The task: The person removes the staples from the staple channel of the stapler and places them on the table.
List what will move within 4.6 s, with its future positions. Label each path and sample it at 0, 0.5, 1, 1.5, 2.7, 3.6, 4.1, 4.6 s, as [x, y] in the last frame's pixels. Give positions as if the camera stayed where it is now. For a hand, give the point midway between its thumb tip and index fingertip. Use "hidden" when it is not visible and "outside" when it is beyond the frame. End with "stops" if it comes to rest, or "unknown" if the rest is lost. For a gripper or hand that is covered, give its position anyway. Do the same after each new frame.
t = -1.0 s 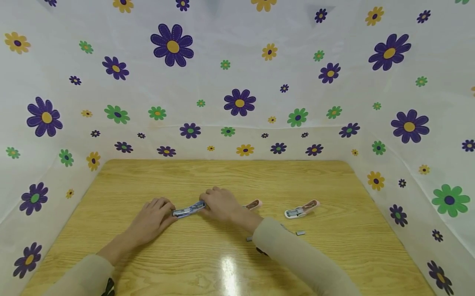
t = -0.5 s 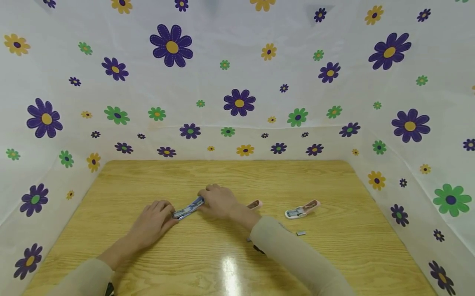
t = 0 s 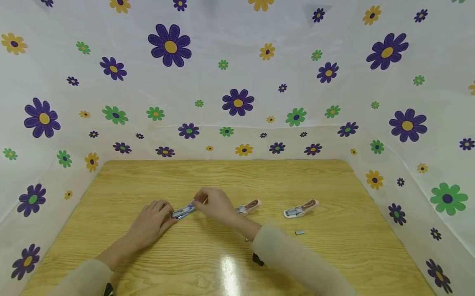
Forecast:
silver strip of staples: hidden hidden hidden [177, 214] [175, 215] [184, 234] [183, 242] [183, 243]
right hand: [197, 201] [189, 210] [185, 209] [183, 210] [182, 211] [188, 230] [187, 240] [191, 231]

